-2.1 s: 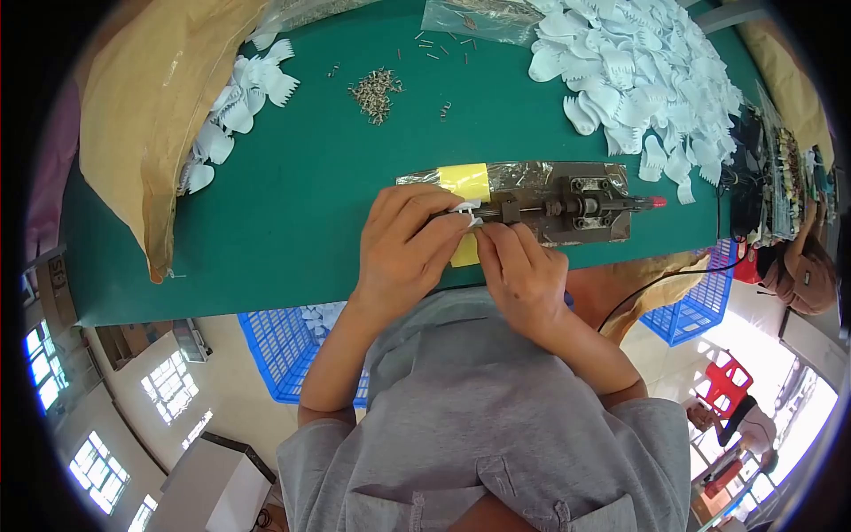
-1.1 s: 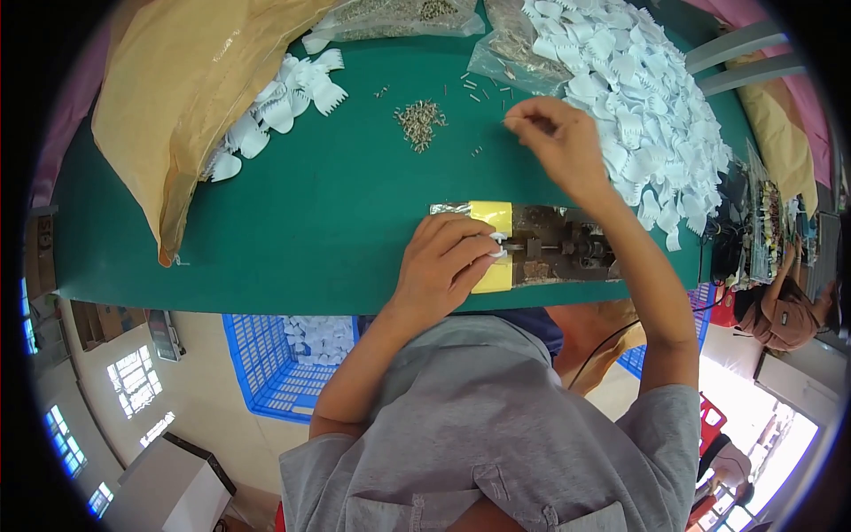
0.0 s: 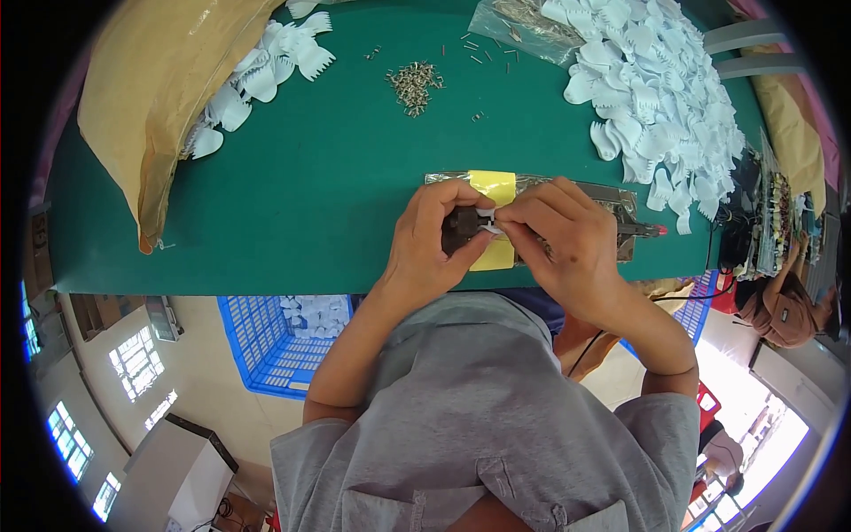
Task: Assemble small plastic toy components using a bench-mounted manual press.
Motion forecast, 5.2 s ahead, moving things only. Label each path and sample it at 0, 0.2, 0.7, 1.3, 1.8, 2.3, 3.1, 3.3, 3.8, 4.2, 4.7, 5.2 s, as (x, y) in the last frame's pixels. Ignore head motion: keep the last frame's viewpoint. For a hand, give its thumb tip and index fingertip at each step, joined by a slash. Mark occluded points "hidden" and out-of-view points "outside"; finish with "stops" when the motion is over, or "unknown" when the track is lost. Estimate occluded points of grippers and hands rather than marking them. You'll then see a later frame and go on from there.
red-tipped press lever: (661, 230) (661, 230) (661, 230) (661, 230) (661, 230) (661, 230) (661, 230) (661, 230) (656, 228) (677, 225) (684, 228) (660, 228)
white plastic claw clip: (488, 221) (489, 221) (497, 222) (496, 224) (495, 217) (495, 217) (494, 218) (491, 215) (482, 197) (475, 199) (490, 214) hidden
left hand: (489, 238)/(469, 193) (482, 235)/(469, 190) (487, 232)/(488, 210) (494, 234)/(487, 214) (494, 228)/(487, 208) (496, 230)/(487, 210) (492, 232)/(486, 208) (487, 227)/(485, 206) (488, 211)/(479, 195) (480, 212)/(470, 198) (491, 222)/(486, 207) (299, 246)/(260, 205)
right hand: (506, 225)/(506, 217) (511, 226)/(508, 215) (528, 230)/(520, 213) (505, 76)/(505, 70) (489, 85)/(494, 79) (486, 91)/(491, 86) (520, 230)/(521, 223) (522, 231)/(522, 216) (638, 231)/(651, 210) (668, 221)/(670, 216) (711, 215)/(692, 205) (674, 222)/(664, 210)

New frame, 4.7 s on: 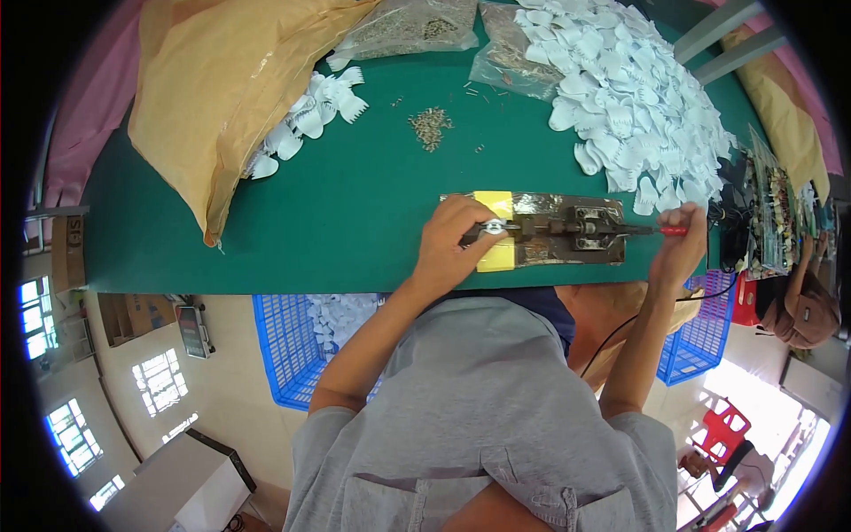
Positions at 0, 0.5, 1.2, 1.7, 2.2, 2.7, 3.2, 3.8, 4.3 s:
red-tipped press lever: (673, 230) (658, 238) (641, 227) (644, 230) stops
white toothed plastic clip half: hidden hidden (357, 195) (405, 209) (452, 224) (494, 238) (493, 240) (501, 238) (502, 238)
white toothed plastic clip half: hidden hidden hidden hidden (493, 196) (491, 222) (493, 225) (501, 227) (502, 227)
left hand: (496, 235)/(491, 221) (343, 249)/(315, 214) (372, 191)/(365, 173) (466, 274)/(489, 260) (473, 249)/(485, 239) (488, 245)/(476, 198) (491, 248)/(485, 196) (498, 247)/(492, 222) (500, 248)/(494, 225)
right hand: (696, 213)/(677, 208) (670, 230)/(661, 221) (656, 218)/(660, 210) (542, 137)/(538, 128) (506, 209)/(496, 190) (507, 225)/(500, 217) (511, 244)/(511, 230) (516, 199)/(517, 188) (484, 159)/(492, 158)

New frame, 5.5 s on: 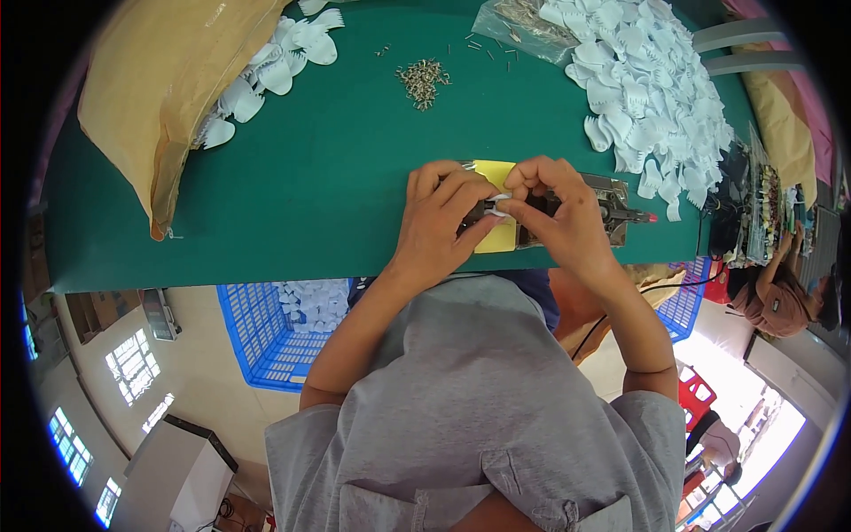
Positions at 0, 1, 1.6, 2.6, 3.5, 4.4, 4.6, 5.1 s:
white toothed plastic clip half: hidden hidden hidden hidden hidden hidden (333, 48) (481, 259)
left hand: (497, 223)/(492, 195) (505, 217)/(493, 199) (505, 215)/(491, 194) (505, 216)/(493, 198) (493, 209)/(487, 196) (332, 79)/(321, 51) (337, 64)/(332, 49) (456, 243)/(467, 231)
right hand: (503, 207)/(511, 191) (504, 74)/(513, 74) (524, 211)/(522, 203) (659, 215)/(657, 194) (693, 188)/(675, 196) (681, 195)/(674, 203) (681, 198)/(672, 204) (592, 155)/(595, 134)

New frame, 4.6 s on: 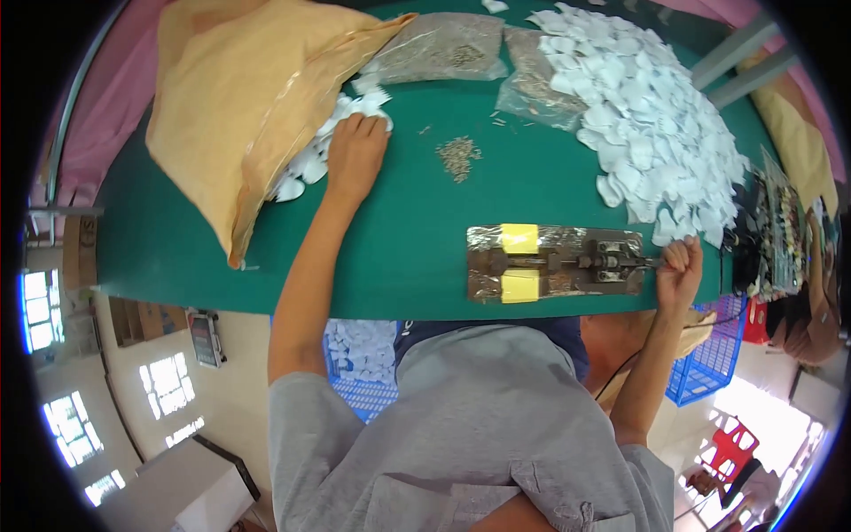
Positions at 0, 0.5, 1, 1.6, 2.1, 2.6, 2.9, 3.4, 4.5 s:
white toothed plastic clip half: (382, 122) (505, 305) (513, 287) (521, 267) (515, 267) (515, 266) (518, 265) (519, 267) (525, 264)
white toothed plastic clip half: hidden (605, 184) (562, 192) (511, 245) (511, 252) (518, 251) (512, 250) (513, 252) hidden
white toothed plastic clip half: hidden hidden (549, 208) (528, 210) stops
left hand: (385, 137)/(381, 123) (484, 291)/(493, 281) (504, 289)/(519, 271) (508, 272)/(513, 256) (513, 276)/(508, 228) (514, 276)/(505, 222) (514, 276)/(503, 220) (517, 277)/(505, 219) (520, 273)/(529, 248)
right hand: (698, 237)/(689, 244) (608, 209)/(608, 189) (563, 185)/(565, 181) (524, 255)/(520, 250) (525, 260)/(524, 254) (533, 274)/(536, 267) (529, 259)/(529, 252) (529, 253)/(531, 250) (478, 148)/(479, 142)

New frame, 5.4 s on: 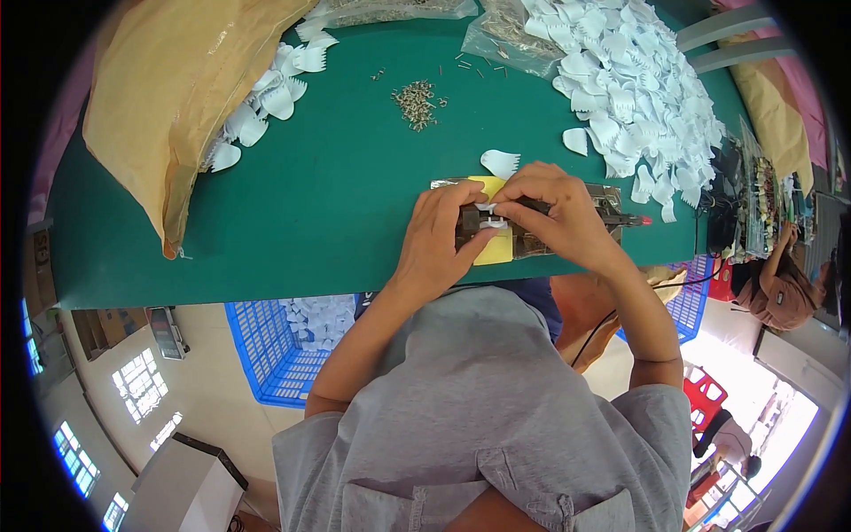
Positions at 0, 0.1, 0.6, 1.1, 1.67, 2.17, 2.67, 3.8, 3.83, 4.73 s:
left hand: (488, 233)/(476, 185) (489, 234)/(478, 187) (487, 231)/(484, 197) (494, 234)/(491, 210) stops
right hand: (504, 212)/(501, 205) (504, 216)/(500, 209) (517, 155)/(511, 163) (448, 103)/(453, 96) (496, 114)/(495, 119) (505, 211)/(509, 206) (505, 224)/(511, 219) (478, 86)/(486, 84) (480, 91)/(486, 89) (512, 220)/(515, 215)

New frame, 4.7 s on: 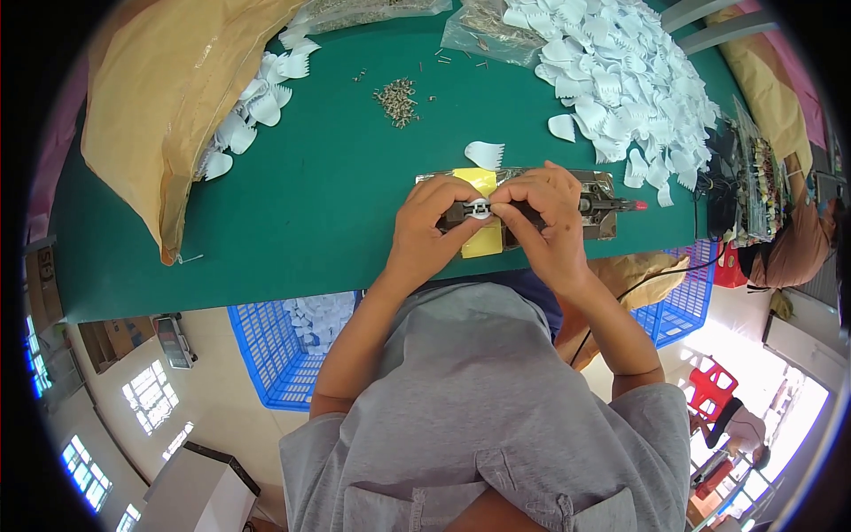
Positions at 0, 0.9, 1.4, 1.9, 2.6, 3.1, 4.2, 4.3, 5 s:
red-tipped press lever: (640, 206) (669, 209) (654, 209) (640, 204) stops
white toothed plastic clip half: (484, 154) (484, 154) (484, 154) (484, 152) (507, 160) (497, 146) (470, 203) (473, 203) (478, 202)
white toothed plastic clip half: hidden hidden hidden hidden (317, 122) (466, 255) (477, 221) stops
left hand: (475, 220)/(473, 202) (479, 218)/(473, 203) (477, 223)/(471, 206) (251, 275)/(233, 258) (310, 131)/(304, 121) (465, 268)/(454, 237) (467, 230)/(451, 164) (466, 230)/(452, 165) (476, 226)/(469, 199)
right hand: (498, 210)/(502, 205) (692, 180)/(681, 199) (685, 172)/(666, 185) (483, 173)/(494, 153) (524, 167)/(519, 146) (515, 159)/(503, 145) (485, 209)/(475, 190) (488, 213)/(480, 195) (502, 192)/(502, 184)

